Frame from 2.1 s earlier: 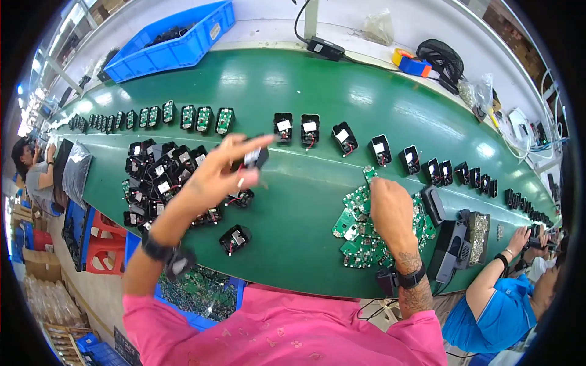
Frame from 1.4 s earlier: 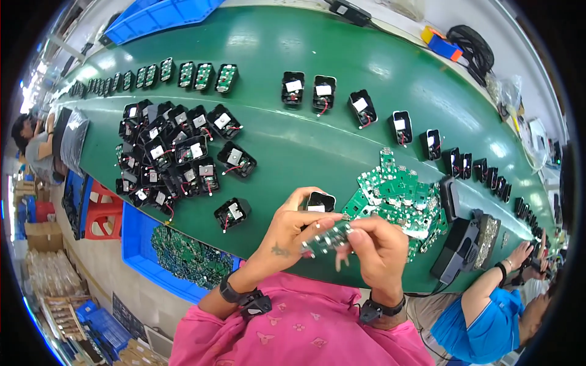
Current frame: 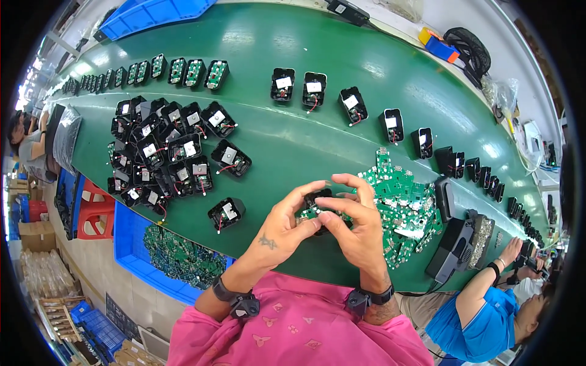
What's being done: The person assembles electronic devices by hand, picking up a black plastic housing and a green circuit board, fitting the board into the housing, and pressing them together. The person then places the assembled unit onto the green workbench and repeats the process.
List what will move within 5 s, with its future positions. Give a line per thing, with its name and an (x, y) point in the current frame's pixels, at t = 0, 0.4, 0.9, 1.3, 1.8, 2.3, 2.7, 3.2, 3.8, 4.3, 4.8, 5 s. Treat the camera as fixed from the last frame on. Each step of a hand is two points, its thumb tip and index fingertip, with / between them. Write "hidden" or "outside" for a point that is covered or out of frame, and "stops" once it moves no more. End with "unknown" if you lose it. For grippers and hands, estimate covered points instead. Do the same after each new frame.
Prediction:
black plastic housing: (318, 207) (324, 213) (311, 193) (315, 203) (314, 202) (306, 196) (312, 200) (315, 192) (311, 193) (305, 193) (265, 184) (222, 124)
green circuit board: (313, 212) (314, 220) (315, 204) (317, 216) (317, 216) (312, 205) (317, 205) (316, 214) (313, 198) (305, 192) (265, 183) (222, 124)
left hand: (321, 221)/(322, 184) (329, 225)/(331, 193) (312, 213)/(316, 175) (312, 225)/(331, 190) (307, 228)/(330, 191) (303, 218)/(317, 182) (316, 224)/(321, 185) (314, 212)/(322, 178) (305, 209)/(316, 175) (306, 190)/(310, 172) (262, 174)/(267, 157) (221, 114)/(226, 99)
right hand: (324, 217)/(321, 200) (317, 222)/(309, 213) (326, 221)/(329, 220) (329, 230)/(333, 230) (326, 230)/(332, 228) (319, 218)/(321, 216) (333, 204)/(335, 202) (324, 204)/(329, 221) (324, 203)/(336, 215) (317, 192)/(318, 165) (277, 186)/(279, 159) (293, 192)/(295, 164)

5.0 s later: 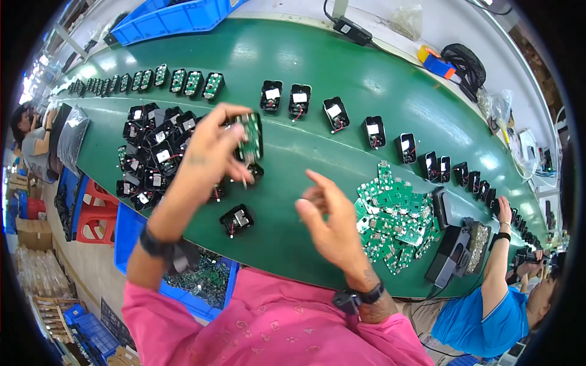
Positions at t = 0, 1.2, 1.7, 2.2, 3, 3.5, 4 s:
black plastic housing: (246, 137) (317, 182) (320, 165) (236, 94) (245, 91) (253, 89) (253, 89)
green circuit board: (246, 137) (317, 183) (321, 163) (237, 94) (246, 91) (254, 88) (254, 88)
black plastic housing: (271, 96) (271, 96) (271, 96) (271, 96) (275, 96) (326, 208) (325, 220)
green circuit board: hidden hidden hidden hidden (386, 175) (314, 228) (334, 217)
left hand: (243, 127)/(247, 113) (312, 169)/(311, 191) (313, 153)/(317, 141) (239, 88)/(243, 80) (264, 112)/(279, 82) (314, 236)/(330, 184) (328, 242)/(321, 203)
right hand: (307, 202)/(309, 176) (329, 158)/(318, 170) (321, 179)/(325, 139) (345, 214)/(348, 192) (390, 185)/(399, 177) (324, 236)/(326, 231) (339, 228)/(341, 220)

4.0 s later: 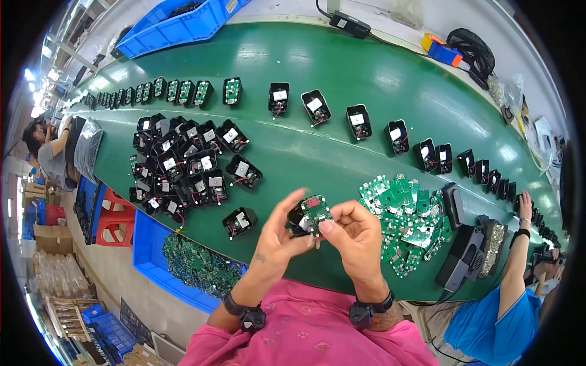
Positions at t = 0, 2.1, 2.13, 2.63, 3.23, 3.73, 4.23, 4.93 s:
black plastic housing: (301, 216) (295, 217) (297, 217) (332, 212) (345, 218) (332, 210) (331, 216) (332, 220)
green circuit board: (317, 214) (323, 225) (324, 225) (333, 220) (334, 224) (335, 217) (333, 222) (335, 224)
left hand: (314, 241)/(309, 201) (316, 230)/(318, 222) (317, 232)/(319, 219) (338, 234)/(334, 191) (342, 230)/(341, 196) (331, 228)/(325, 187) (328, 233)/(332, 191) (327, 233)/(332, 193)
right hand: (322, 225)/(325, 216) (335, 222)/(332, 212) (335, 221)/(333, 211) (347, 220)/(351, 206) (338, 223)/(338, 214) (344, 227)/(348, 225) (344, 230)/(347, 227) (344, 233)/(348, 232)

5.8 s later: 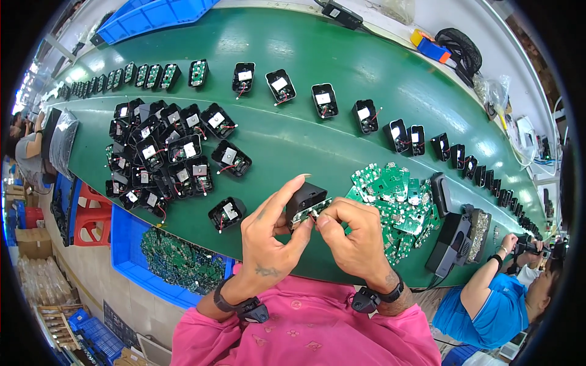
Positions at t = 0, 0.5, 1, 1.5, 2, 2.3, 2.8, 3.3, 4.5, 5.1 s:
black plastic housing: (306, 201) (306, 202) (309, 203) (314, 201) (322, 197) (317, 190) (311, 201) (299, 198) hidden (220, 75)
green circuit board: (311, 210) (311, 211) (313, 213) (322, 213) (325, 220) (318, 204) (310, 201) (300, 195) hidden (219, 74)
black plastic housing: (243, 78) (243, 78) (243, 78) (243, 78) (243, 78) (243, 78) (243, 78) (243, 78) (240, 71) (317, 223)
green circuit board: hidden hidden hidden hidden hidden hidden hidden hidden (355, 203) (345, 209)
left hand: (306, 223)/(298, 176) (304, 222)/(301, 178) (304, 220)/(310, 185) (316, 223)/(311, 181) (317, 211)/(320, 181) (299, 202)/(307, 170) (303, 197)/(304, 178) (290, 191)/(289, 174) (238, 93)/(238, 53) (297, 245)/(309, 238)
right hand: (324, 220)/(325, 225) (323, 220)/(326, 224) (321, 219)/(326, 221) (332, 214)/(332, 211) (330, 217)/(338, 230) (322, 204)/(329, 217) (312, 199)/(317, 178) (301, 193)/(301, 168) (355, 214)/(361, 198) (360, 200)/(347, 201)

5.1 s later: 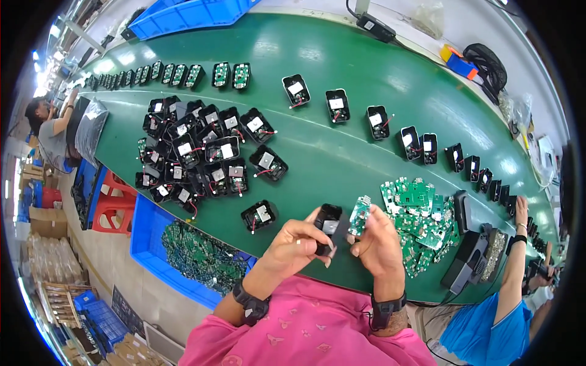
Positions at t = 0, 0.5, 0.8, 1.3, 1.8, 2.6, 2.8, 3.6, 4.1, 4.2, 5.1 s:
black plastic housing: (327, 225) (334, 211) (335, 211) (331, 210) (344, 215) (353, 236) (355, 227) (354, 206) (356, 208) (355, 209) (359, 212)
green circuit board: (360, 216) (343, 229) (345, 229) (345, 230) (348, 223) (345, 229) (342, 224) (355, 218) (357, 221) (355, 221) (365, 221)
left hand: (306, 246)/(320, 240) (331, 234)/(336, 223) (334, 234)/(338, 223) (329, 228)/(335, 219) (346, 238)/(336, 190) (348, 234)/(353, 210) (348, 232)/(352, 207) (344, 226)/(348, 195) (341, 227)/(358, 205) (343, 227)/(358, 205) (351, 231)/(354, 196)
right hand: (376, 208)/(362, 208) (354, 233)/(350, 227) (357, 226)/(351, 218) (355, 229)/(353, 220) (354, 226)/(358, 214) (350, 228)/(347, 218) (348, 226)/(347, 218) (362, 231)/(365, 229) (361, 227)/(365, 228) (361, 228)/(364, 228) (372, 220)/(374, 222)

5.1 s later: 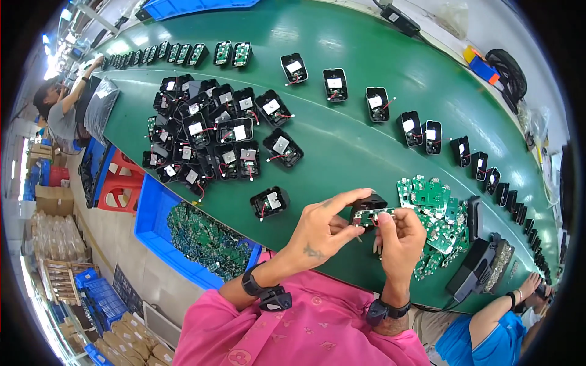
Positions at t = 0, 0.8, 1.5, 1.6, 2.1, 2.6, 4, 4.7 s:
black plastic housing: (368, 208) (370, 208) (360, 206) (361, 207) (350, 200) (351, 197) (259, 55) (259, 55)
green circuit board: (374, 218) (362, 226) (359, 210) (361, 209) (350, 201) (351, 198) (259, 54) (259, 54)
black plastic housing: (294, 68) (294, 68) (294, 68) (294, 68) (294, 68) (294, 68) (291, 76) (203, 131)
black plastic housing: (335, 84) (335, 84) (335, 84) (335, 84) (335, 84) (335, 84) (314, 133) (197, 107)
left hand: (358, 227)/(364, 189) (353, 216)/(364, 190) (352, 204)/(351, 187) (353, 203)/(352, 187) (344, 196)/(346, 181) (342, 197)/(341, 182) (286, 85)/(289, 59) (265, 221)/(234, 186)
right hand: (381, 217)/(383, 219) (365, 228)/(366, 236) (363, 212)/(372, 198) (363, 210)/(372, 182) (356, 201)/(360, 173) (352, 198)/(352, 176) (329, 155)/(307, 110) (279, 208)/(291, 146)

